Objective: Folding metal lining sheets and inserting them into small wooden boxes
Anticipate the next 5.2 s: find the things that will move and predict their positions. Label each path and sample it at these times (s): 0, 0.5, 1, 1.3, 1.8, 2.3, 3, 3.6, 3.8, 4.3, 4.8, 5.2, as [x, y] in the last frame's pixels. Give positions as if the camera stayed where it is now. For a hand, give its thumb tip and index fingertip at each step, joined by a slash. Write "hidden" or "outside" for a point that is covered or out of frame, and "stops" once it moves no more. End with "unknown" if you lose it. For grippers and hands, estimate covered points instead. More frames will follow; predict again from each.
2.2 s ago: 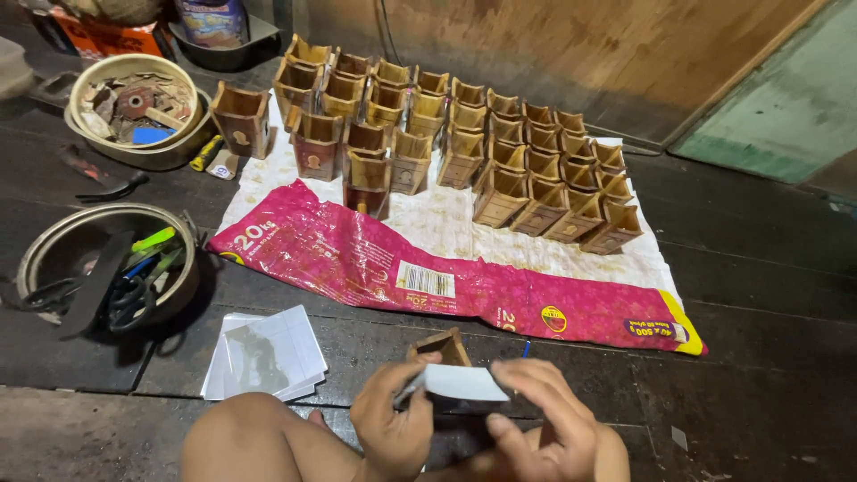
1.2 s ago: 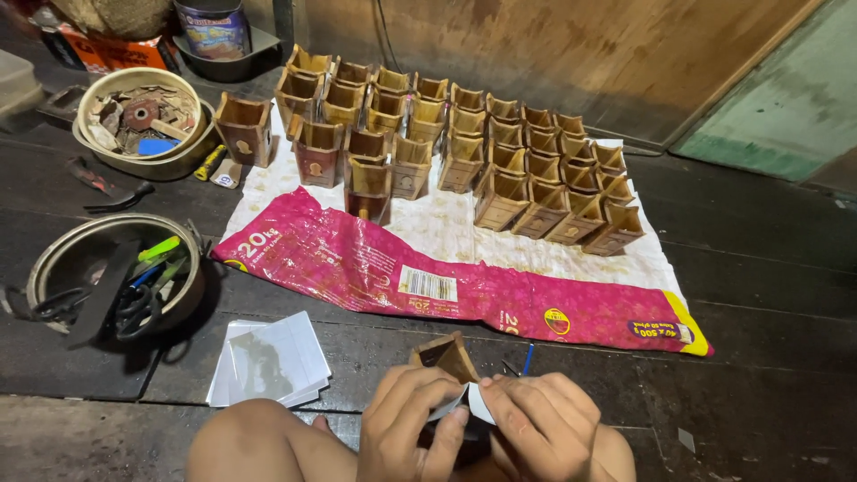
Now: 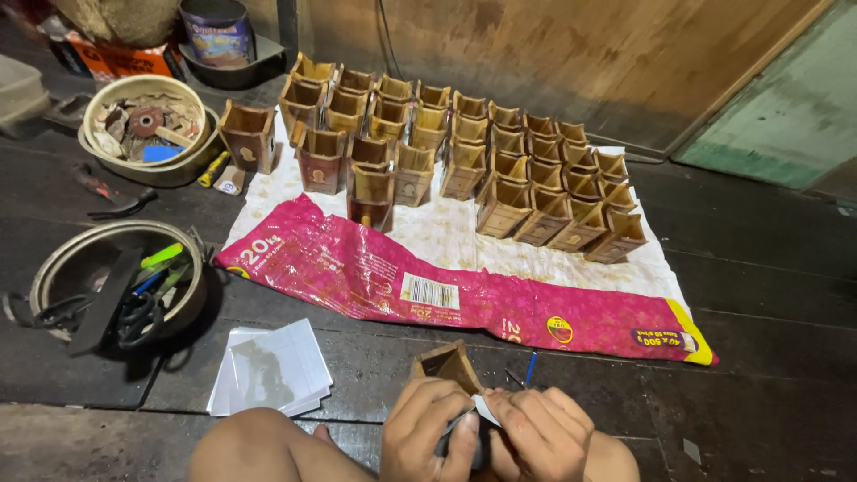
folded metal lining sheet: [475, 420] [474, 410] [473, 411] [474, 412] [474, 410] [469, 428] [487, 443] [484, 435] [485, 424] [483, 423] [487, 465] [548, 435]
small wooden box: [445, 366] [445, 366] [445, 366] [445, 366] [445, 366] [445, 366] [445, 366] [445, 366] [445, 366] [445, 366] [445, 366] [458, 379]
left hand: [470, 414]/[474, 407] [461, 406]/[465, 400] [462, 408]/[465, 404] [465, 408]/[469, 404] [463, 409]/[469, 403] [439, 403]/[463, 398] [515, 450]/[498, 434] [507, 425]/[500, 386] [432, 384]/[436, 401] [463, 412]/[467, 367] [457, 433]/[466, 413] [462, 420]/[429, 348]
right hand: [504, 416]/[489, 402] [492, 406]/[484, 389] [494, 410]/[482, 396] [491, 412]/[484, 391] [489, 411]/[482, 393] [487, 404]/[485, 394] [507, 456]/[508, 441] [512, 416]/[504, 409] [520, 388]/[517, 387] [508, 401]/[519, 390] outside/[505, 425] [536, 480]/[574, 413]

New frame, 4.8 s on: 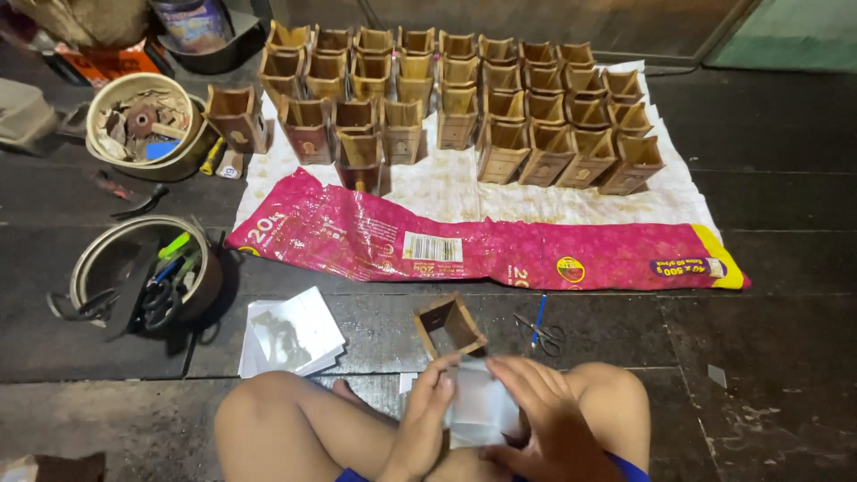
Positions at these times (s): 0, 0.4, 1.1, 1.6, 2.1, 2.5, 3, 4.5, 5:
folded metal lining sheet: [477, 402] [546, 370] [580, 408] [603, 434] [586, 383] [536, 361] [474, 352] [466, 337] [465, 339]
small wooden box: [449, 331] [455, 327] [423, 312] [422, 313] [458, 308] [470, 338] [468, 356] [461, 341] [461, 341]
left hand: [446, 376]/[460, 357] [464, 363]/[428, 300] [417, 329]/[388, 287] [432, 326]/[387, 299] [440, 310]/[426, 304] [450, 342]/[437, 333] [440, 345]/[440, 337] [445, 360]/[433, 331] [444, 357]/[434, 329]
right hand: [483, 445]/[491, 365] [535, 412]/[572, 348] unknown

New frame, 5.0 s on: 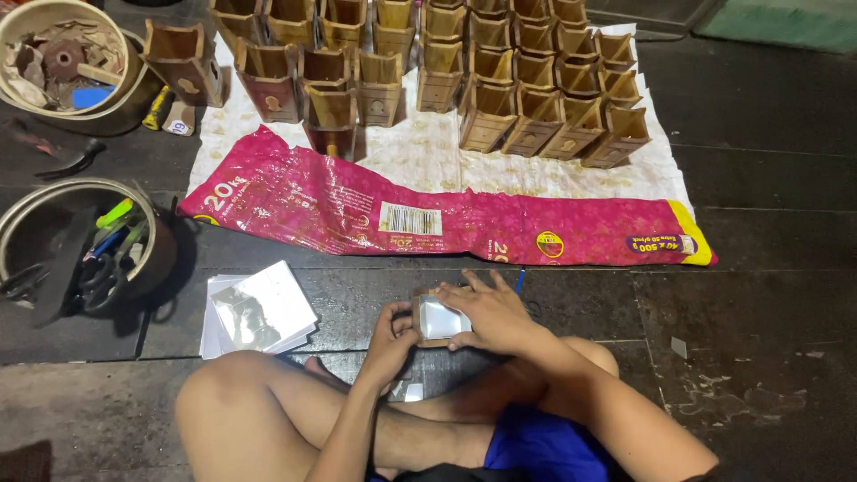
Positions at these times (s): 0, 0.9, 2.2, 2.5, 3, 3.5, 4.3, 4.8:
left hand: [421, 334]/[411, 305] [424, 327]/[409, 306] [447, 339]/[441, 293] [447, 339]/[440, 294] [444, 324]/[427, 282] [425, 319]/[416, 293] [427, 314]/[417, 292] [427, 310]/[418, 294]
right hand: [451, 350]/[438, 297] [448, 346]/[439, 295] [468, 306]/[466, 302] [466, 307]/[466, 305] [457, 306]/[468, 291] [454, 316]/[461, 299] [457, 307]/[463, 294] [438, 291]/[443, 294]

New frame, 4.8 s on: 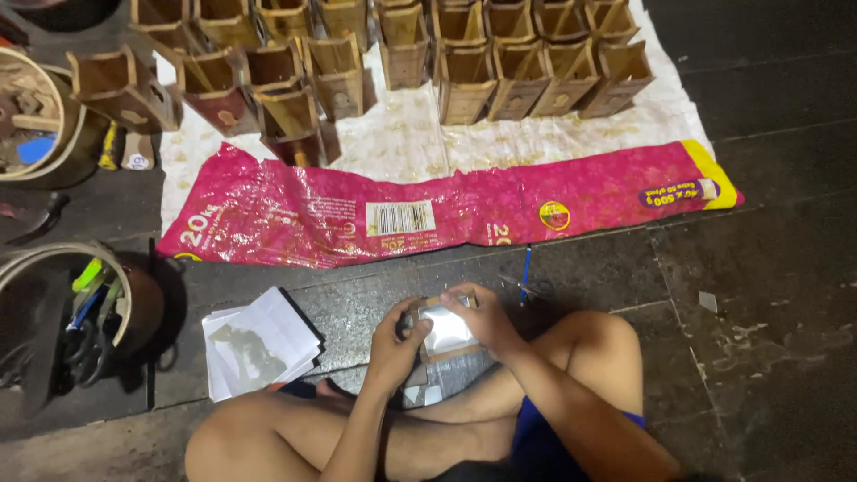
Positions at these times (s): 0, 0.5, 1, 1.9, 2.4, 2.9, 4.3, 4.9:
folded metal lining sheet: [445, 328] [446, 325] [446, 325] [445, 326] [444, 323] [448, 322] [444, 324] [494, 401]
small wooden box: [446, 331] [446, 327] [447, 326] [445, 327] [444, 324] [448, 323] [444, 325] [479, 348]
left hand: [429, 316]/[417, 297] [427, 319]/[415, 299] [427, 324]/[413, 296] [449, 349]/[406, 295] [449, 351]/[407, 296] [433, 319]/[419, 294] [432, 324]/[412, 300] [464, 417]/[452, 378]
right hand: [438, 291]/[445, 290] [437, 295]/[443, 293] [457, 307]/[458, 287] [443, 342]/[469, 287] [443, 339]/[464, 285] [457, 303]/[458, 287] [455, 305]/[461, 288] [523, 377]/[529, 335]

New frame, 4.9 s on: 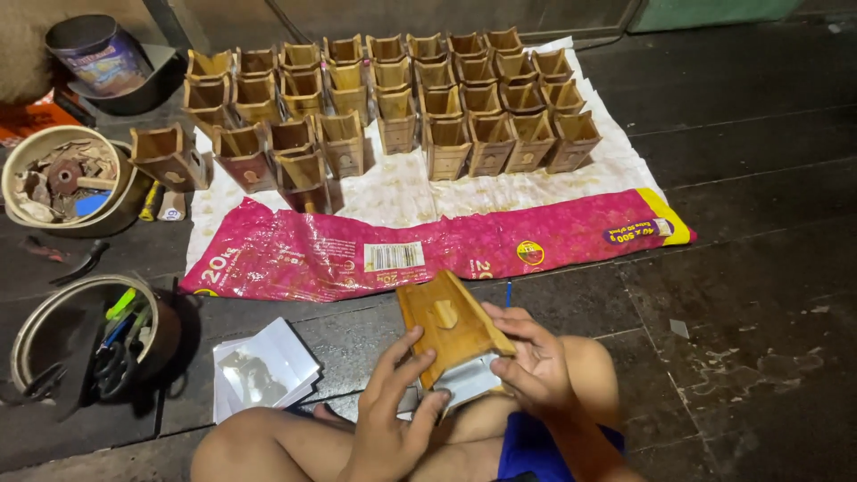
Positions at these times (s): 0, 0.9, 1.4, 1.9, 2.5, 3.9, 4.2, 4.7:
folded metal lining sheet: [467, 379] [457, 319] [437, 340] [360, 339] [381, 328] [414, 339] stops
small wooden box: [454, 335] [455, 367] [437, 361] [380, 376] [392, 361] [413, 349] stops
blue pencil: [508, 295] [508, 295] [508, 295] [508, 295] [511, 295] [514, 403] [473, 418] [549, 403]
left hand: [442, 390]/[430, 354] [459, 398]/[412, 297] [466, 412]/[384, 313] [365, 397]/[341, 324] [401, 381]/[339, 319] [454, 374]/[363, 347] [438, 371]/[363, 344] [451, 377]/[360, 348]
right hand: [494, 364]/[496, 326] [498, 327]/[479, 300] [462, 397]/[456, 370] [495, 281]/[496, 266] [511, 280]/[515, 283] [511, 392]/[520, 402] [493, 429]/[489, 436] [537, 385]/[556, 393]

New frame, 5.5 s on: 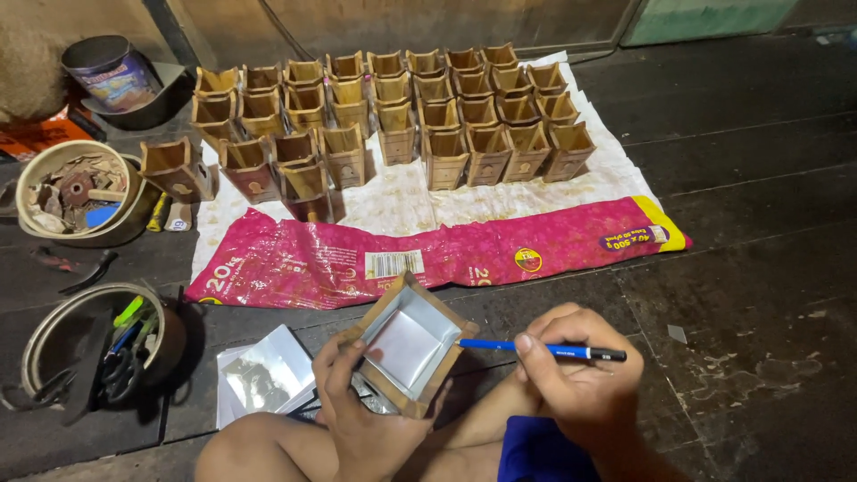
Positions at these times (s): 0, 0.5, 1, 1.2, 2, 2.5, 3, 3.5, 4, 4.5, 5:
folded metal lining sheet: [408, 340] [386, 332] [402, 343] [409, 354] [409, 394] [415, 388] [409, 363] [423, 360] [437, 339] [476, 398] [486, 410]
small wooden box: [408, 349] [393, 348] [414, 380] [416, 392] [410, 422] [416, 415] [414, 397] [426, 382] [443, 378] [465, 381] [449, 359]
blue pencil: [542, 349] [564, 365] [611, 348] [613, 348] [584, 379] [589, 336] [508, 328] hidden hidden hidden hidden
left hand: [446, 379]/[354, 348] [423, 384]/[332, 330] [422, 417]/[353, 325] [414, 435]/[364, 316] [378, 471]/[395, 323] [384, 464]/[394, 319] [408, 447]/[364, 312] [429, 429]/[375, 311] [450, 405]/[383, 308] [442, 444]/[414, 363] [473, 437]/[456, 409]
right hand: [521, 339]/[537, 355] [554, 361]/[572, 373] [600, 342]/[621, 341] [629, 357]/[622, 331] [569, 392]/[580, 375] [556, 340]/[586, 338] [503, 306]/[505, 308] [482, 317]/[478, 308] [510, 360]/[499, 334] [530, 362]/[510, 332] [497, 372]/[497, 327]

